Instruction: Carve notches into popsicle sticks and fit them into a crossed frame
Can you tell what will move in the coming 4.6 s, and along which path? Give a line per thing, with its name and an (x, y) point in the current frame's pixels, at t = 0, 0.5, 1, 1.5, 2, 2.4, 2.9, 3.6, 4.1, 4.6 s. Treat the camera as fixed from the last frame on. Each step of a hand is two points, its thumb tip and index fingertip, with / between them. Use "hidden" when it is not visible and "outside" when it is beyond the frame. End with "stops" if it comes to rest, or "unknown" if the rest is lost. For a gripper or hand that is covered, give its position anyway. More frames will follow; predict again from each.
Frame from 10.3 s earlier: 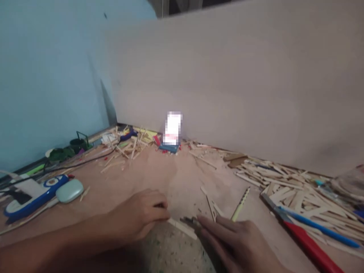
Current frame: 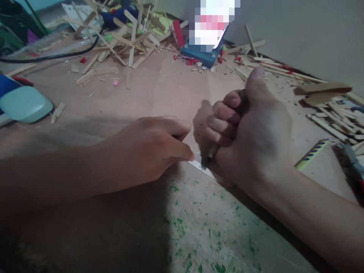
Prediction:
small wood-handled carving chisel: (225, 133) (226, 128) (219, 123) (216, 132) (217, 124) (226, 121) (213, 129) (225, 132) (264, 107) (359, 91)
left hand: (185, 148)/(182, 164) (184, 148)/(181, 164) (185, 149)/(188, 164) (188, 151)/(192, 164) (189, 151)/(193, 164) (188, 150)/(194, 163) (189, 150)/(194, 162) (187, 150)/(192, 164) (181, 158)/(176, 174) (328, 255)/(292, 215)
right hand: (260, 55)/(239, 106) (272, 22)/(241, 101) (244, 34)/(231, 106) (232, 30)/(222, 102) (259, 10)/(233, 106) outside/(240, 105) (227, 29)/(212, 105) (256, 34)/(234, 108) unknown

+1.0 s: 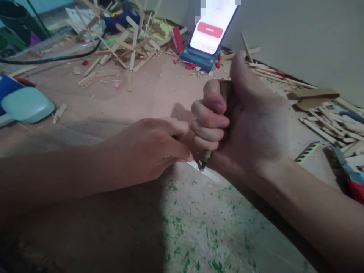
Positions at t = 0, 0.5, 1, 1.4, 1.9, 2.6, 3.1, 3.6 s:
small wood-handled carving chisel: (216, 125) (214, 134) (214, 126) (223, 124) (211, 131) (222, 134) (258, 111) (339, 99)
left hand: (184, 150)/(187, 165) (187, 152)/(191, 165) (188, 152)/(192, 165) (187, 151)/(193, 164) (188, 151)/(192, 162) (186, 151)/(191, 165) (181, 158)/(175, 174) (313, 246)/(283, 212)
right hand: (239, 45)/(228, 110) (229, 41)/(219, 106) (252, 25)/(229, 110) (260, 14)/(236, 109) (223, 41)/(210, 109) (250, 45)/(230, 112) outside/(279, 85) unknown

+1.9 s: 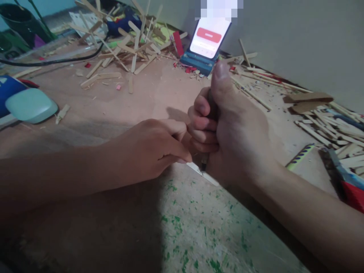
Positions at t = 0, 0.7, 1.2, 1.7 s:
small wood-handled carving chisel: (209, 133) (219, 136) (252, 115) (326, 105)
left hand: (187, 152)/(191, 163) (185, 152)/(190, 166) (180, 159)/(174, 175) (302, 240)/(277, 210)
right hand: (220, 50)/(208, 112) (245, 53)/(227, 115) (299, 7)/(271, 91) unknown

